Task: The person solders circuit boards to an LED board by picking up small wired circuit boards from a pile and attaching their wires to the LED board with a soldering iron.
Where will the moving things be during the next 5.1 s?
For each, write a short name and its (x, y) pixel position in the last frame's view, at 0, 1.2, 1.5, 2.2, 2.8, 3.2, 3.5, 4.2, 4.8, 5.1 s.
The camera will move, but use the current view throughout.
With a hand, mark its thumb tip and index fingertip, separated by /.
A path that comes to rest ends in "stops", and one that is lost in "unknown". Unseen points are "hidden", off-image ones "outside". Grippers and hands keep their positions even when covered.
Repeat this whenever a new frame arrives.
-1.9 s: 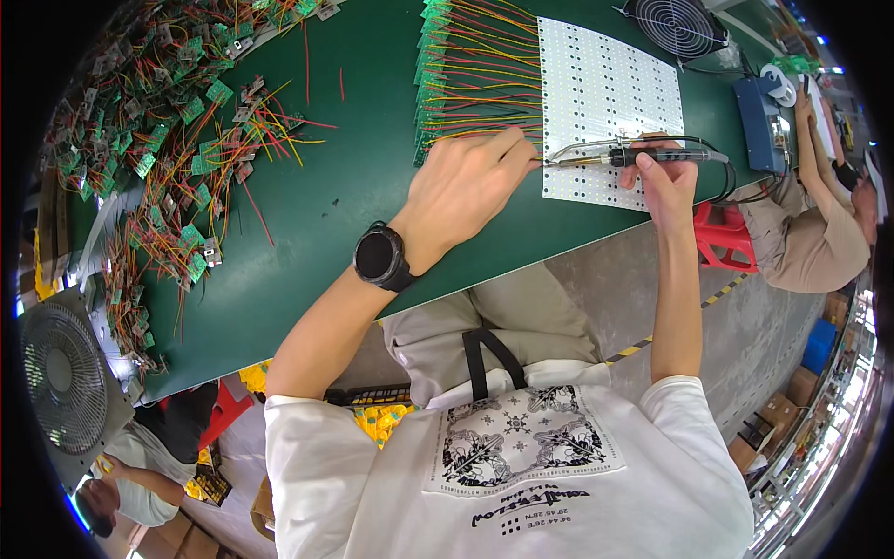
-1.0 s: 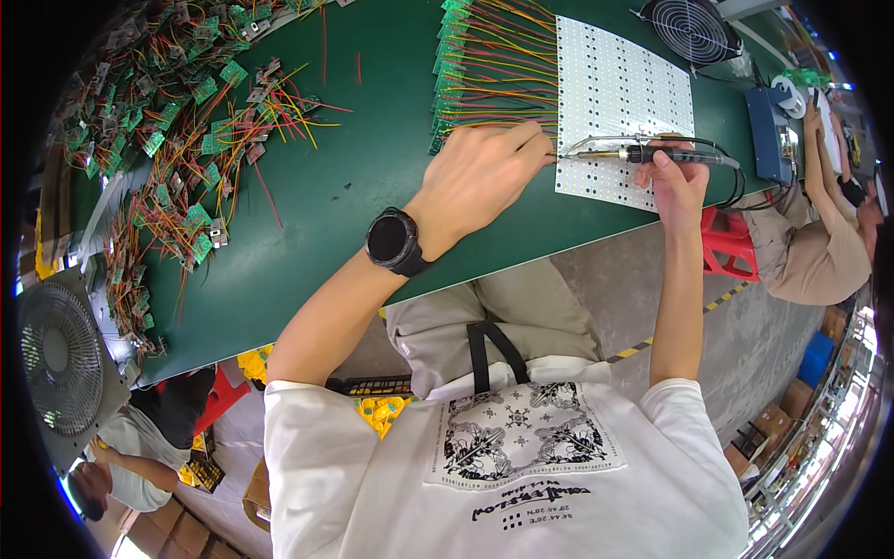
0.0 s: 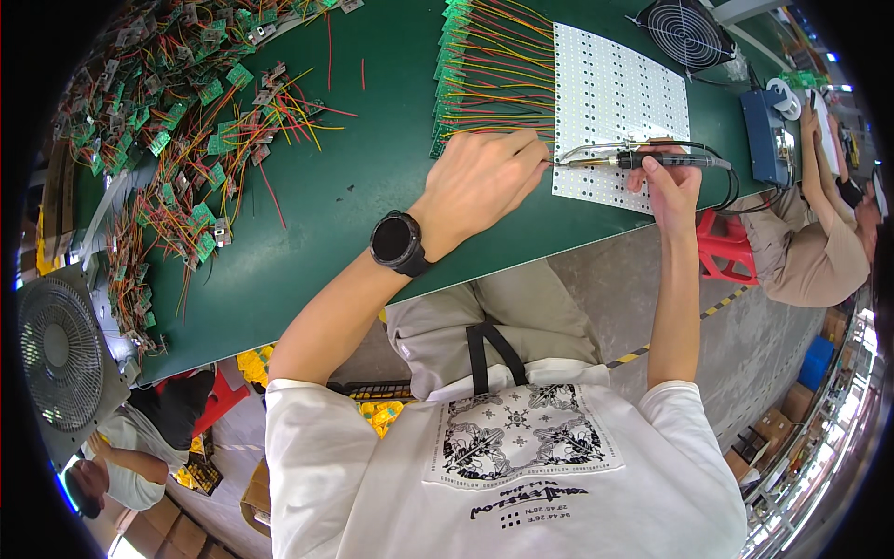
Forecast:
soldering iron: (637, 159) (648, 123) (675, 90) (671, 91) (674, 94) (670, 92) (669, 92) (671, 94) stops
small green wired circuit board: hidden hidden hidden hidden hidden (216, 143) (179, 135) (483, 250) hidden hidden
left hand: (541, 168)/(535, 160) (538, 167)/(532, 161) (546, 155)/(552, 140) unknown
right hand: (645, 160)/(641, 148) (664, 123)/(655, 113) (683, 93)/(678, 88) (681, 96)/(676, 90) (684, 98)/(678, 92) (681, 96)/(674, 91) (679, 94)/(673, 90) (682, 97)/(677, 92) (684, 99)/(680, 95) (685, 103)/(680, 99)

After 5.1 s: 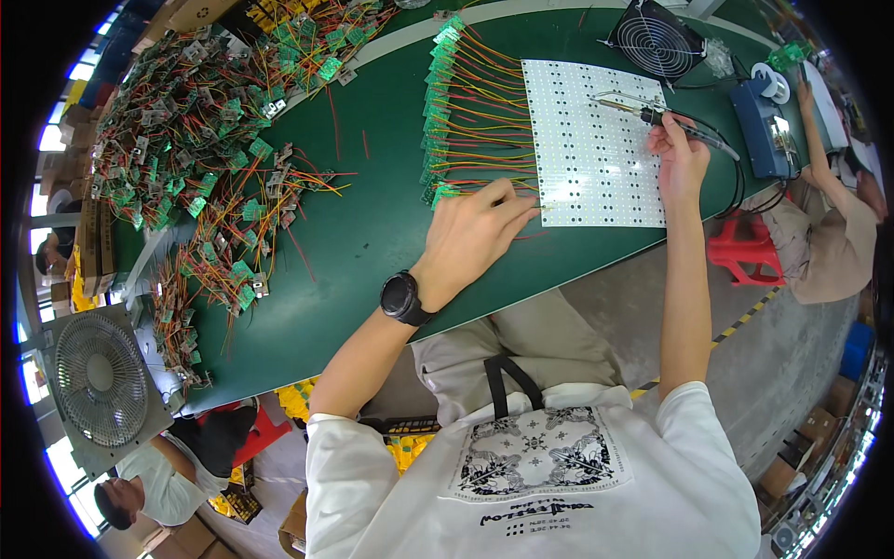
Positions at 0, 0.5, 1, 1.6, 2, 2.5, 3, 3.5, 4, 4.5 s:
soldering iron: (655, 117) (664, 120) (696, 137) (622, 193) (619, 194) (630, 189) (625, 180) (619, 193) stops
left hand: (529, 213)/(526, 206) (526, 211)/(523, 206) (524, 207)/(521, 202) (523, 205)/(520, 200) (521, 205)/(519, 200) (522, 207)/(518, 203) (525, 237)/(515, 233) (522, 220)/(521, 212) stops
right hand: (667, 118)/(663, 114) (674, 122)/(674, 118) (711, 149)/(711, 143) (633, 192)/(633, 180) (629, 194)/(629, 180) (641, 190)/(638, 175) (638, 179)/(630, 169) (629, 192)/(625, 179) (626, 196)/(622, 184) (622, 198)/(619, 185)

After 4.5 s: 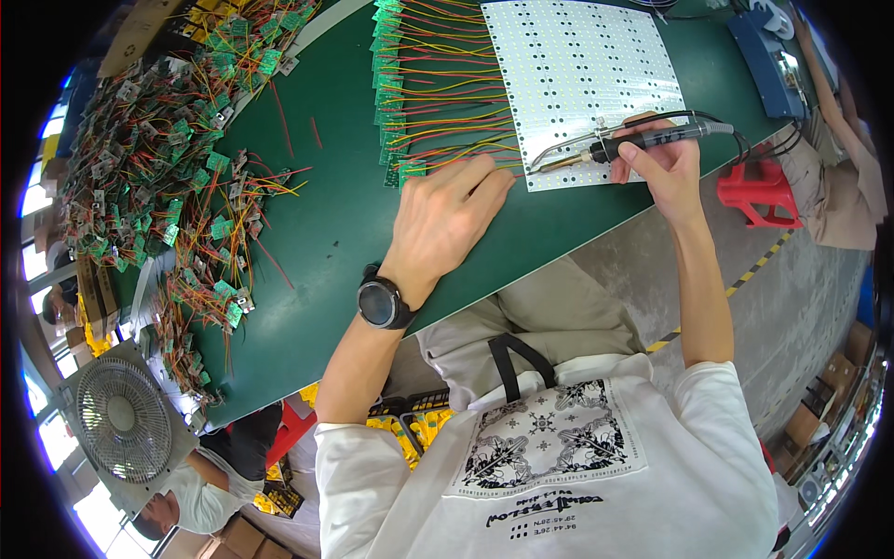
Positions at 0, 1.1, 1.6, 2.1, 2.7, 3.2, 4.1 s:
soldering iron: (613, 147) (623, 66) (623, 67) (622, 65) (627, 66) (626, 65) (649, 83)
small green wired circuit board: hidden (263, 202) (285, 183) (290, 243) (276, 252) (451, 258) hidden
left hand: (503, 186)/(503, 178) (274, 182)/(272, 207) (274, 177)/(281, 174) (276, 236)/(276, 221) (255, 239)/(259, 216) (446, 221)/(453, 198) (504, 187)/(503, 177)
right hand: (623, 147)/(617, 132) (637, 63)/(625, 62) (639, 65)/(626, 63) (637, 63)/(627, 58) (644, 64)/(634, 58) (643, 64)/(635, 58) (668, 87)/(671, 75)

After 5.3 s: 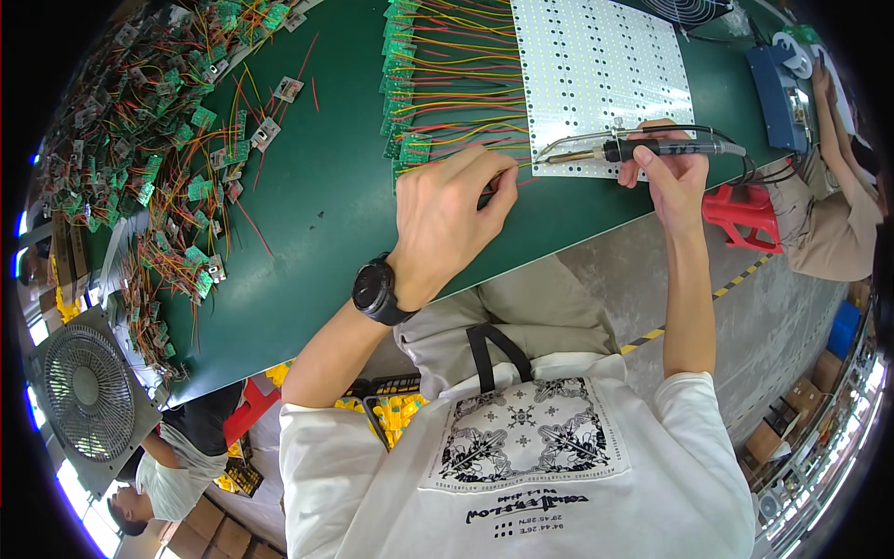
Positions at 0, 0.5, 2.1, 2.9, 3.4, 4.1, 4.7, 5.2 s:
soldering iron: (624, 150) (626, 151) (628, 157) (628, 157) (638, 154) (661, 95) (633, 16) (636, 17)
white LED board: (606, 81) (606, 81) (606, 81) (606, 81) (606, 81) (601, 75) (583, 124) (594, 125)
small green wired circuit board: (485, 197) (485, 198) hidden hidden hidden (409, 254) stops
left hand: (508, 174)/(509, 168) (508, 175)/(507, 168) (500, 185)/(502, 177) (497, 191)/(506, 176) (498, 190)/(508, 178) (640, 223)/(628, 158) (618, 275)/(617, 225) (293, 82)/(280, 58)
right hand: (637, 150)/(633, 132) (637, 150)/(632, 134) (640, 157)/(640, 134) (641, 155)/(638, 135) (652, 153)/(646, 134) (683, 103)/(678, 92) (633, 14)/(628, 13) (632, 12)/(627, 13)

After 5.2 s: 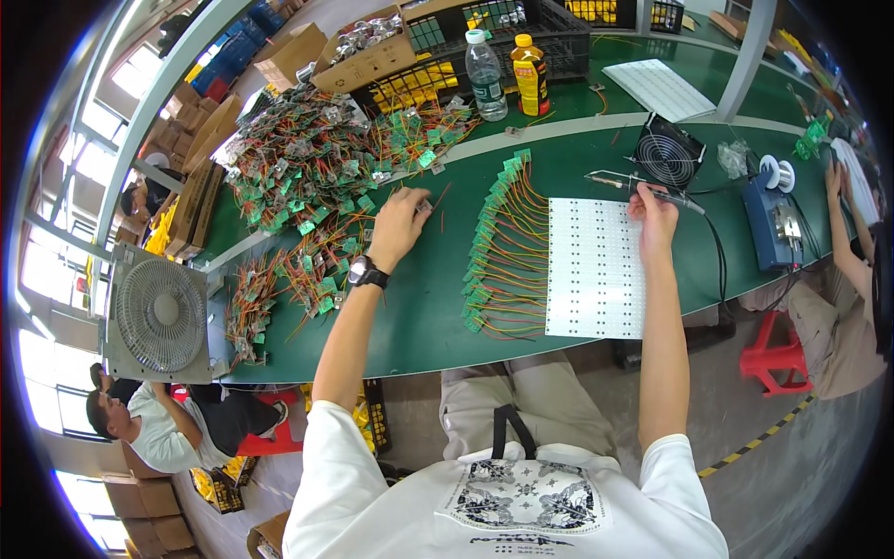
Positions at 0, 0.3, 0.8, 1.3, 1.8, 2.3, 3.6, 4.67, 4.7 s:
small green wired circuit board: (422, 205) (401, 177) (382, 264) (461, 215) hidden hidden hidden hidden hidden
left hand: (430, 210)/(426, 191) (390, 178)/(400, 167) (395, 262)/(391, 260) (484, 204)/(491, 201) (564, 202)/(565, 196) (564, 205)/(561, 204) (563, 204)/(561, 204) (569, 199)/(563, 203) (569, 200)/(562, 203)

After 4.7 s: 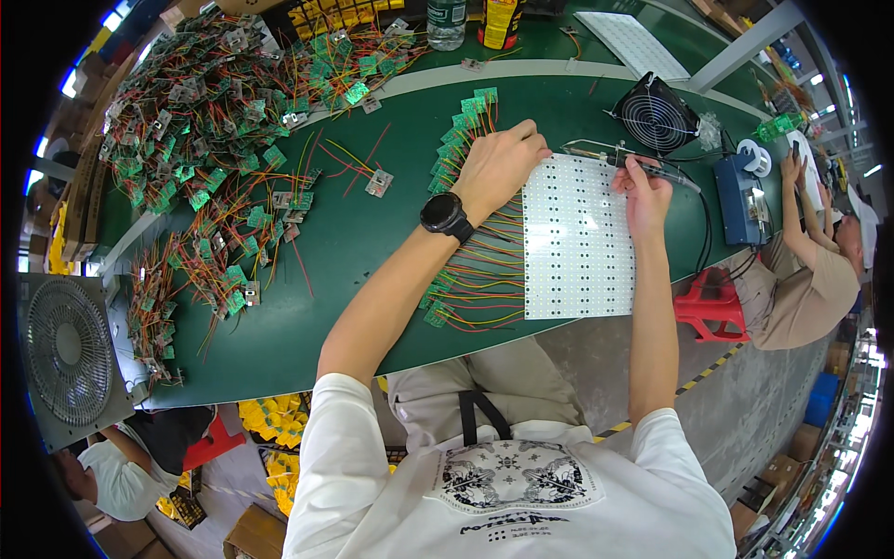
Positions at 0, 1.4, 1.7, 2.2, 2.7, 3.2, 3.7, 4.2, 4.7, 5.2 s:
small green wired circuit board: (379, 182) (379, 182) (379, 182) (379, 182) (360, 184) (326, 290) (336, 263) (493, 202) (521, 189) hidden
left hand: (545, 152)/(534, 154) (539, 153)/(530, 150) (540, 153)/(532, 151) (525, 127)/(502, 120) (367, 188)/(349, 187) (339, 281)/(341, 274) (354, 254)/(354, 250) (485, 170)/(481, 166) (539, 143)/(542, 143) (534, 172)/(530, 166)

